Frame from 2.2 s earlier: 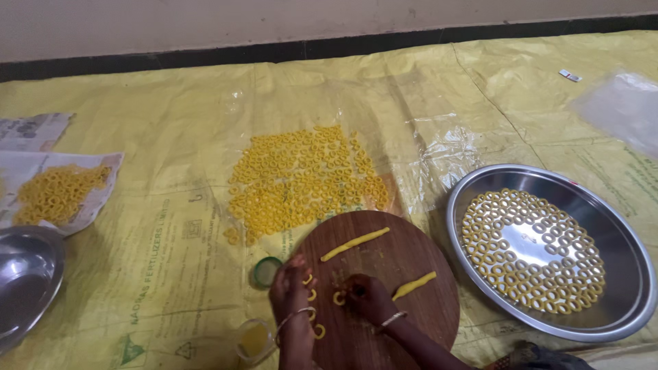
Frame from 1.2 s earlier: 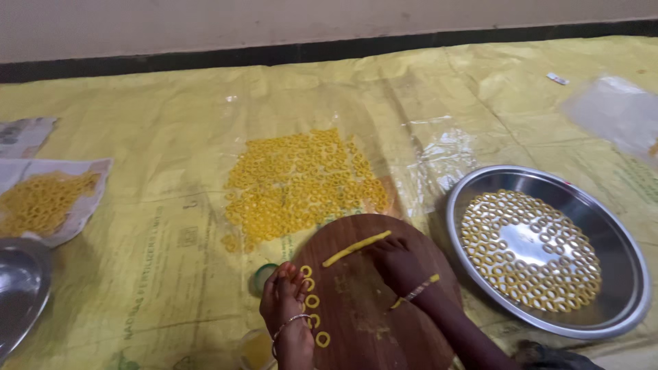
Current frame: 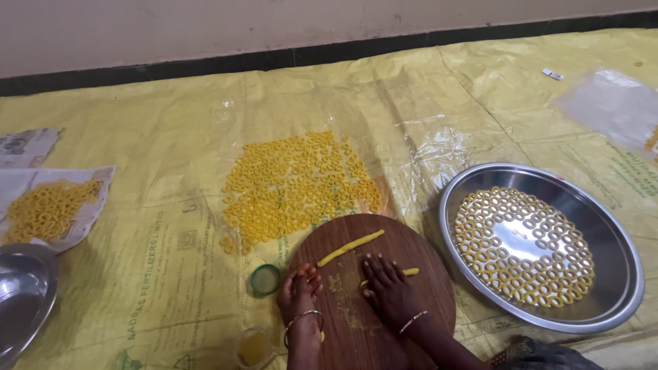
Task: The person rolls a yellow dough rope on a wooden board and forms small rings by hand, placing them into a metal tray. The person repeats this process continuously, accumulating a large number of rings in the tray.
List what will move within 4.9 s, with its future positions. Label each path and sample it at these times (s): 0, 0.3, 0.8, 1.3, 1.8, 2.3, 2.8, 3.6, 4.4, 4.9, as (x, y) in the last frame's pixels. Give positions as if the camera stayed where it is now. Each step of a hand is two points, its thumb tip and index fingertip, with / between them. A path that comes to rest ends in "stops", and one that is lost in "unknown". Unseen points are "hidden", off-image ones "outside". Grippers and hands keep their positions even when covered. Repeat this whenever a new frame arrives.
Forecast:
short yellow dough rope: (391, 275) (395, 292) (397, 291) (401, 287) (400, 284) (400, 280) (401, 280) (409, 293) (407, 281) (409, 283)
left hand: (301, 272)/(307, 269) (304, 271)/(310, 267) (309, 273)/(316, 269) (314, 274)/(320, 271) (315, 275)/(322, 271) (316, 276)/(324, 271) (319, 276)/(326, 273) (321, 277)/(329, 275) stops
right hand: (367, 294)/(367, 264) (378, 331)/(376, 298) (382, 325)/(380, 294) (382, 314)/(383, 283) (382, 306)/(384, 277) (384, 301)/(386, 271) (385, 294)/(386, 265) (396, 321)/(397, 291) (393, 293)/(397, 263) (399, 302)/(400, 272)

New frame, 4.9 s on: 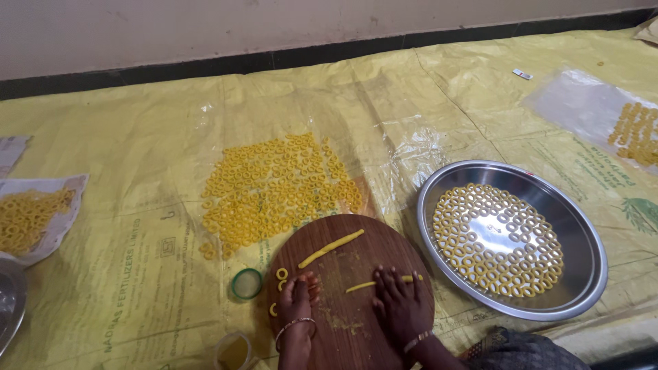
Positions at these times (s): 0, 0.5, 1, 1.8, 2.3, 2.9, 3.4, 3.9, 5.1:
short yellow dough rope: (385, 282) (385, 291) (384, 290) (384, 294) (385, 299) (387, 302) (387, 310) (379, 304) (375, 292)
left hand: (301, 280)/(310, 277) (302, 277)/(311, 275) (303, 277)/(312, 276) (303, 277)/(312, 275) (304, 276)/(312, 275) (306, 275)/(314, 274) (311, 277)/(319, 276) (351, 304)/(351, 288) (354, 303)/(352, 308)
right hand: (376, 300)/(377, 270) (382, 319)/(380, 290) (357, 314)/(359, 288) (358, 324)/(364, 304) (349, 327)/(356, 294) (339, 328)/(342, 296) (337, 329)/(343, 298) (397, 316)/(391, 301) (357, 326)/(358, 319)

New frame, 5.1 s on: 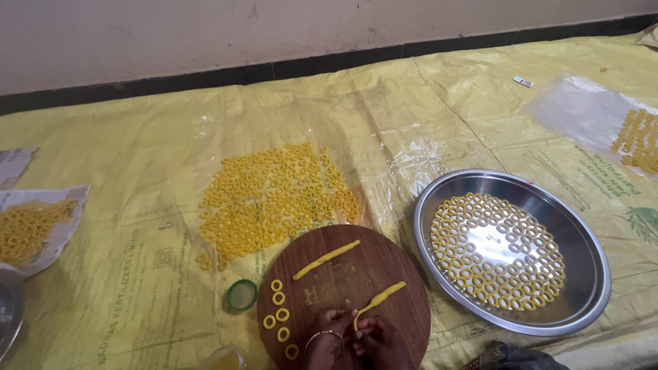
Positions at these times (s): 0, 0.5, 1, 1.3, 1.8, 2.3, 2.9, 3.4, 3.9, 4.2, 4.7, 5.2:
short yellow dough rope: (376, 300) (375, 301) (373, 302) (373, 299) (375, 297) (383, 305) (383, 297) (381, 297) (386, 297) (390, 295) (389, 300) (383, 308)
small yellow dough ring: hidden hidden hidden hidden hidden hidden hidden hidden (369, 319) (369, 320) (366, 329) (360, 337)
left hand: (354, 312)/(353, 317) (338, 320)/(335, 319) (327, 306)/(322, 304) (330, 306)/(326, 306) (333, 312)/(328, 309) (351, 321)/(351, 311) (363, 307)/(360, 311) (361, 310)/(359, 308) (364, 308)/(362, 308) (364, 310)/(364, 311) (364, 319)/(364, 320) (360, 327)/(357, 321)
right hand: (358, 335)/(359, 328) (363, 332)/(359, 304) (352, 339)/(352, 304) (354, 331)/(353, 298) (359, 330)/(360, 296) (394, 318)/(384, 294) (369, 331)/(371, 325) (388, 318)/(383, 313) (378, 316)/(374, 314) (377, 315)/(370, 314) (377, 318)/(375, 311) (365, 344)/(359, 329)

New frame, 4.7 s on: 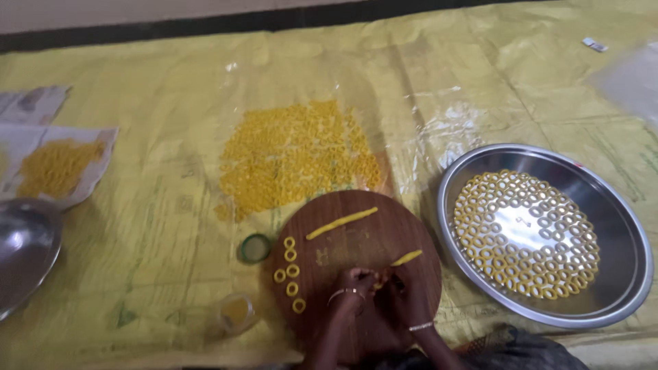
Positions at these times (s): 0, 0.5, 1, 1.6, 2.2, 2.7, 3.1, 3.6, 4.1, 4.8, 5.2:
small yellow dough ring: (377, 283) (371, 289) (371, 284) (373, 280) (366, 277) (360, 274) (363, 276) (371, 274) (365, 278) (372, 272) (372, 269)
left hand: (377, 274)/(376, 275) (371, 281)/(370, 275) (371, 278)/(370, 274) (371, 274)/(370, 272) (371, 278)/(368, 271) (358, 269)/(358, 267) (362, 271)/(362, 269) (366, 266)/(369, 266) (360, 269)/(363, 266) (368, 269)/(367, 260) (367, 265)/(366, 259)
right hand: (389, 274)/(388, 268) (375, 296)/(370, 282) (381, 287)/(376, 277) (380, 285)/(377, 273) (380, 284)/(378, 274) (378, 284)/(380, 279) (380, 275)/(379, 271) (380, 272)/(376, 269) (374, 275)/(371, 270) (383, 270)/(380, 263) (386, 271)/(380, 263)

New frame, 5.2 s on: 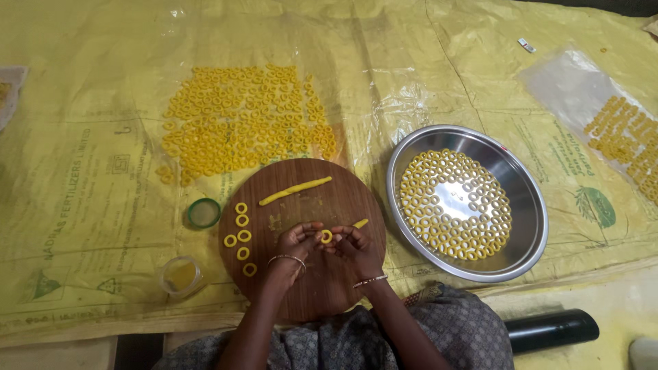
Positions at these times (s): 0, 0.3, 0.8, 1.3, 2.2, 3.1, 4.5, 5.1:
short yellow dough rope: (356, 226) (356, 226) (356, 226) (356, 226) (356, 226) (356, 226) (356, 226) (345, 237)
small yellow dough ring: (326, 236) (325, 235) (327, 237) (329, 239) (343, 242) (323, 238) hidden (263, 251)
left hand: (321, 232)/(321, 227) (321, 233)/(321, 228) (324, 237)/(323, 229) (326, 239)/(324, 233) (337, 237)/(337, 230) (318, 236)/(318, 229) (255, 216)/(257, 211) (322, 245)/(320, 239)
right hand: (339, 238)/(334, 231) (338, 235)/(333, 228) (332, 241)/(332, 235) (335, 241)/(334, 238) (351, 244)/(348, 240) (334, 240)/(327, 236) (268, 251)/(265, 245) (358, 243)/(350, 227)

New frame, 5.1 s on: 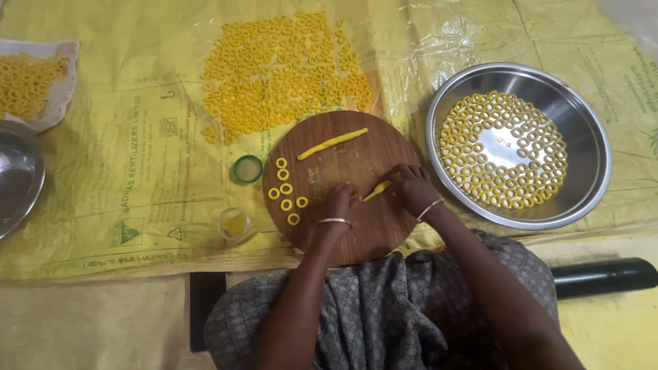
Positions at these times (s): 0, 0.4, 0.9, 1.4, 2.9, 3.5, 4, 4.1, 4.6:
short yellow dough rope: (380, 188) (370, 193) (363, 194) (363, 195) (362, 193) (366, 189) (362, 182) (362, 181) (365, 173)
left hand: (358, 197)/(356, 192) (353, 204)/(353, 193) (345, 202)/(346, 198) (331, 191)/(329, 176) (330, 191)/(328, 186) (333, 192)/(330, 187) stops
right hand: (394, 195)/(386, 179) (381, 198)/(379, 187) (370, 200)/(371, 190) (345, 220)/(344, 195) (359, 216)/(351, 193) (352, 215)/(350, 190) (350, 211)/(349, 184) (349, 204)/(348, 177) (353, 195)/(353, 169)

